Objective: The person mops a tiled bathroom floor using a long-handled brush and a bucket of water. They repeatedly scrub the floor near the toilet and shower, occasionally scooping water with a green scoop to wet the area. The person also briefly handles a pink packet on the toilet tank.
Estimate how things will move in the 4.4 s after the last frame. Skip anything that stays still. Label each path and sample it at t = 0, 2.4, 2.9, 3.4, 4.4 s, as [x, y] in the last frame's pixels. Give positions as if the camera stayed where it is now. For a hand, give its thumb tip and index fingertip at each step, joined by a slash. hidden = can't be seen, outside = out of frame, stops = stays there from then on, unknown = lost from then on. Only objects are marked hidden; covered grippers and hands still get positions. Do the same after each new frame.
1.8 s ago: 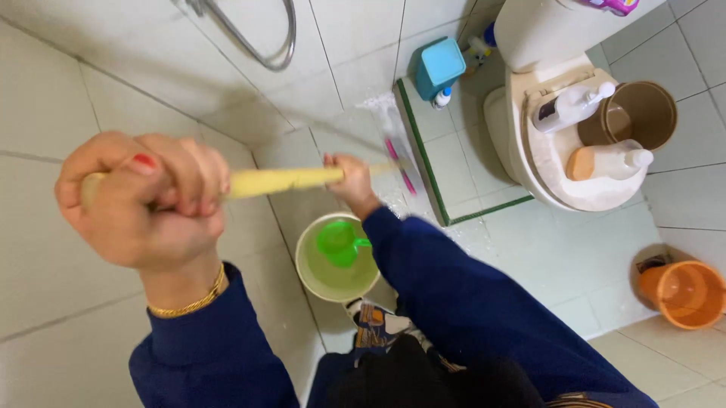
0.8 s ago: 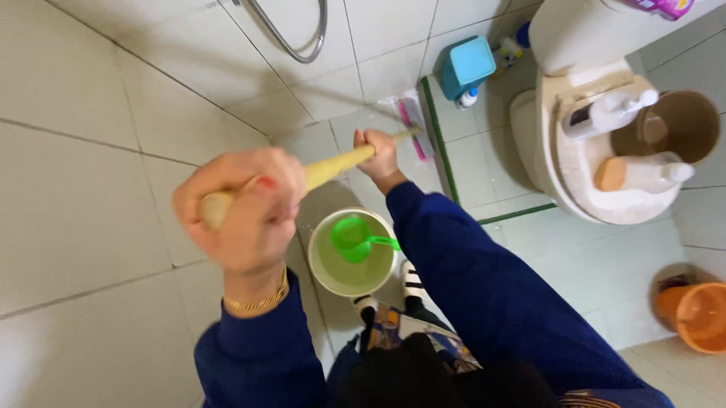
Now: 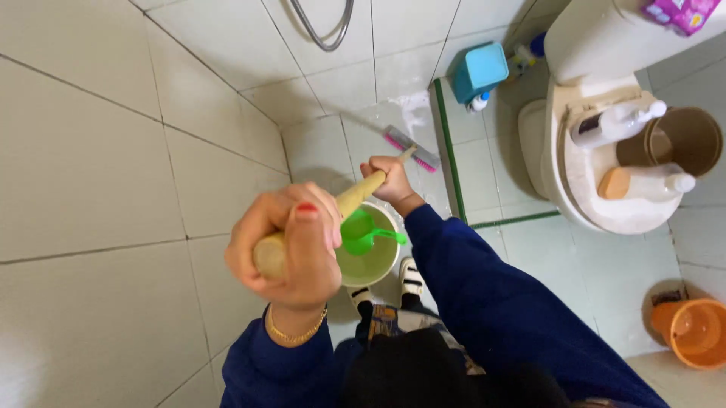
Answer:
long-handled floor brush with pink bristles: [366, 186] [523, 270] [526, 253] [501, 242] [408, 228]
left hand: [311, 206]/[308, 237] [553, 311]/[533, 313] [565, 289]/[546, 291] [539, 278]/[529, 279] [415, 219]/[412, 215]
right hand: [364, 169]/[380, 180] outside outside outside [506, 345]/[491, 366]

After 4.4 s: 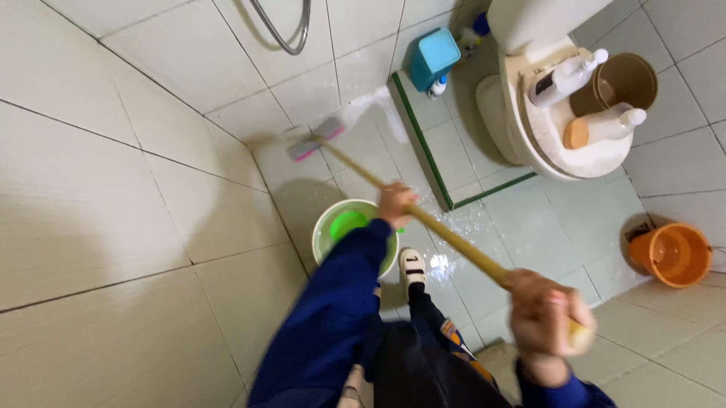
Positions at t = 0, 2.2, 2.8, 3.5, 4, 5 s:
long-handled floor brush with pink bristles: [420, 214] [420, 244] [370, 232] [368, 239] [351, 231] [293, 280]
left hand: [418, 205]/[415, 203] [420, 229]/[418, 235] [371, 211]/[372, 215] [373, 221]/[371, 225] [361, 210]/[351, 214] [312, 242]/[316, 250]
right hand: [549, 298]/[540, 321] [582, 330]/[577, 360] [461, 308]/[464, 329] [467, 324]/[464, 346] [417, 322]/[414, 336] outside

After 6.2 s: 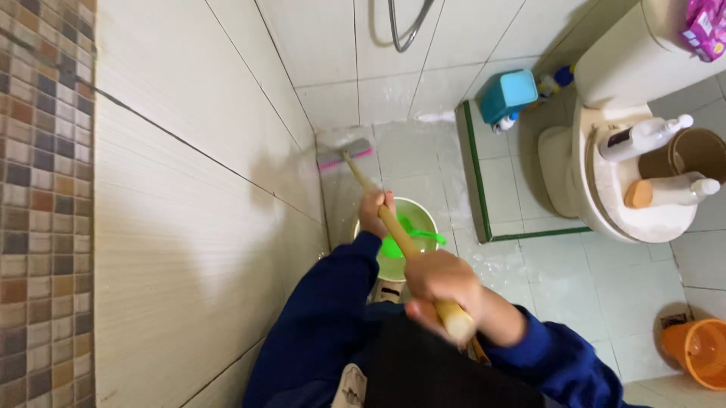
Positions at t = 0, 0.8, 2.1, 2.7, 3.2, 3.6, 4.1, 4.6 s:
long-handled floor brush with pink bristles: [387, 216] [430, 216] [484, 238] [421, 224] [426, 228] [474, 256] [518, 274] [536, 281]
left hand: [387, 195]/[384, 207] [428, 206]/[427, 212] [483, 229]/[470, 236] [418, 216]/[411, 218] [425, 219]/[419, 223] [467, 246]/[457, 252] [505, 275]/[494, 275] [550, 321]/[557, 328]
right hand: [402, 306]/[427, 312] [512, 287]/[513, 295] [623, 337]/[604, 366] [482, 301]/[478, 318] [489, 306]/[482, 320] [616, 371]/[593, 390] outside outside

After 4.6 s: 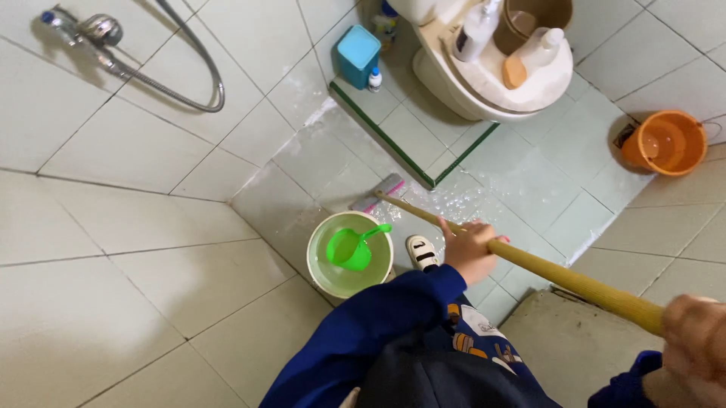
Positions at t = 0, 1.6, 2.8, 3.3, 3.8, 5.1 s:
long-handled floor brush with pink bristles: [446, 224] [505, 269] [471, 252] [474, 256] [472, 240] [458, 226]
left hand: [488, 241]/[497, 243] [500, 252]/[492, 261] [469, 239]/[463, 244] [482, 239]/[475, 249] [473, 226]/[474, 232] [464, 216]/[458, 225]
right hand: [687, 354]/[699, 371] [674, 407]/outside [632, 373]/[649, 400] [635, 381]/[669, 390] [625, 334]/[687, 341] [594, 312]/[627, 318]

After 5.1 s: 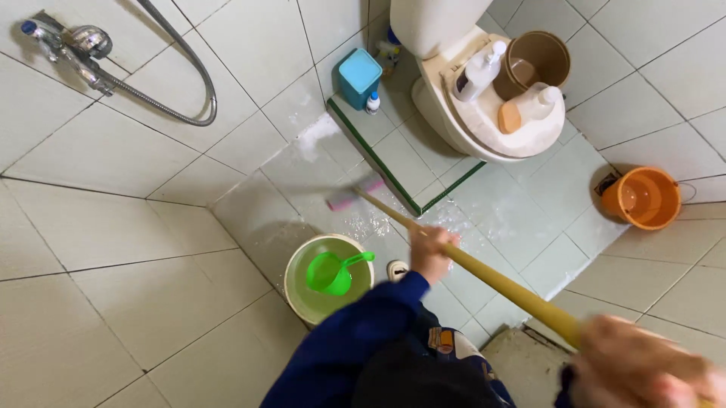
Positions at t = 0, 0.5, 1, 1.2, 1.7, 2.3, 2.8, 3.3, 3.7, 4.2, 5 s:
long-handled floor brush with pink bristles: [447, 249] [475, 254] [471, 249] [443, 232] [456, 249] [446, 230] [433, 234] [380, 246] [325, 260] [279, 268] [298, 277]
left hand: [453, 235]/[447, 244] [481, 244]/[473, 252] [468, 229]/[461, 240] [439, 218]/[436, 224] [454, 236]/[448, 243] [447, 217]/[440, 226] [441, 218]/[432, 233] [392, 218]/[389, 236] [349, 223]/[346, 240] [303, 228]/[305, 240] [322, 238]/[323, 249]
right hand: [581, 355]/[615, 368] [708, 381]/[711, 394] [690, 371]/[689, 379] [611, 340]/[617, 356] [598, 368]/[651, 388] [610, 343]/[636, 363] [575, 326]/[587, 330] [516, 298]/[531, 320] [454, 324]/[458, 335] [346, 340]/[365, 351] [367, 366]/[368, 383]

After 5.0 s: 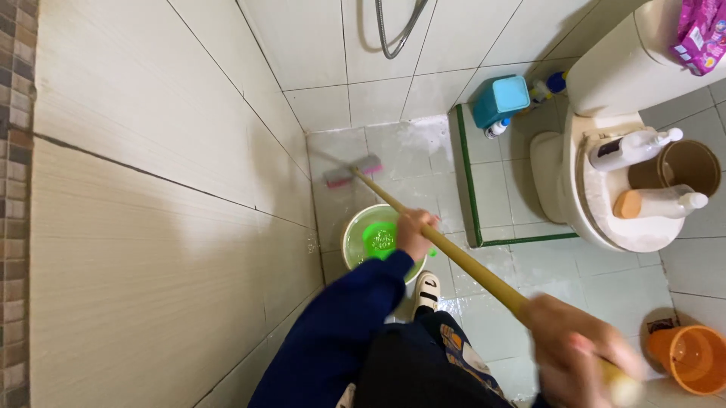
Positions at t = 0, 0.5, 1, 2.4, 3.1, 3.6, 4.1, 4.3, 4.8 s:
long-handled floor brush with pink bristles: [431, 233] [420, 224] [459, 243] [467, 258] [461, 258] [487, 274] [513, 265] [525, 249] [560, 264]
left hand: [432, 221]/[428, 230] [423, 213]/[419, 218] [458, 229]/[450, 239] [464, 245]/[453, 253] [458, 248]/[451, 256] [482, 262]/[474, 270] [500, 261]/[494, 262] [511, 239]/[496, 250] [538, 261]/[525, 269]
right hand: [549, 330]/[549, 344] [523, 315]/[510, 329] [656, 334]/[643, 368] outside outside outside outside [701, 405]/outside outside

